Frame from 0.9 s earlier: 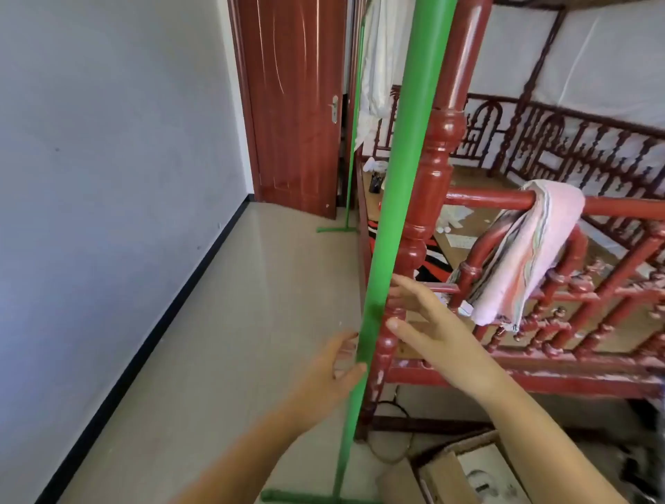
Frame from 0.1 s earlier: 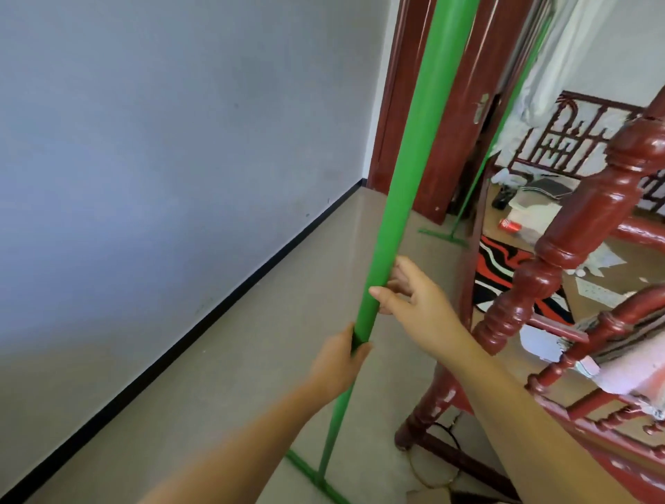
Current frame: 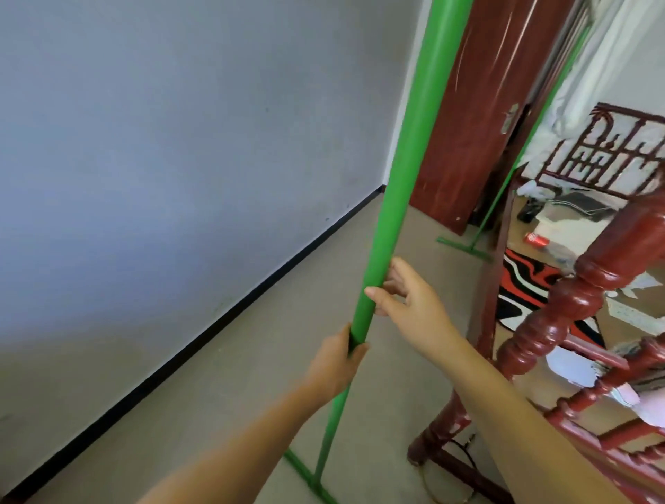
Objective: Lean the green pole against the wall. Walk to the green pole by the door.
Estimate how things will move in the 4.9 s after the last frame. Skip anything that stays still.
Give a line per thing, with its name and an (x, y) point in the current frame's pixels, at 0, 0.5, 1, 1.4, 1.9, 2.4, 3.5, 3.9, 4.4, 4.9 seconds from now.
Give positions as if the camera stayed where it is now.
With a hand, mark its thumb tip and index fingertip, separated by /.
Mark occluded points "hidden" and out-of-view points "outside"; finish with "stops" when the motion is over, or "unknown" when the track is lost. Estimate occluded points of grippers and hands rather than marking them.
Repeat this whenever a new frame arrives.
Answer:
green pole with T-shaped base: (380, 255) (162, 204) outside outside outside (442, 84) stops
left hand: (368, 340)/(360, 336) (191, 290)/(187, 291) (48, 277)/(47, 279) (5, 269)/(6, 272) (5, 272)/(4, 268) (25, 332)/(34, 312) (360, 231)/(366, 222) (398, 181)/(404, 173) (445, 157)/(449, 151) (471, 145)/(475, 140)
right hand: (364, 289)/(363, 273) (150, 232)/(149, 221) outside outside outside (162, 313)/(182, 290) (436, 258)/(443, 244) (462, 191)/(469, 188) (515, 165)/(519, 159) (527, 162)/(531, 158)

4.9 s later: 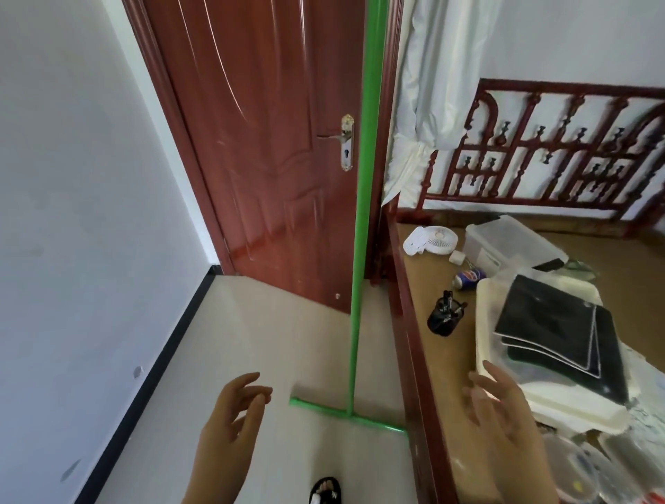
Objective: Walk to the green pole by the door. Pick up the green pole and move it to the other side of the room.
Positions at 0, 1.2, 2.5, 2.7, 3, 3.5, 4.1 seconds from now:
green pole with T-shaped base: (364, 203) (240, 218) outside outside outside outside outside
left hand: (260, 398)/(265, 381) (287, 213)/(284, 215) (109, 201)/(105, 206) (89, 201)/(80, 205) (67, 201)/(59, 207) (65, 198)/(59, 197) (71, 199)/(63, 204)
right hand: (467, 393)/(469, 359) (271, 184)/(267, 182) (90, 168)/(79, 167) (70, 166)/(54, 167) (49, 164)/(25, 166) (53, 161)/(25, 167) (59, 155)/(34, 160)

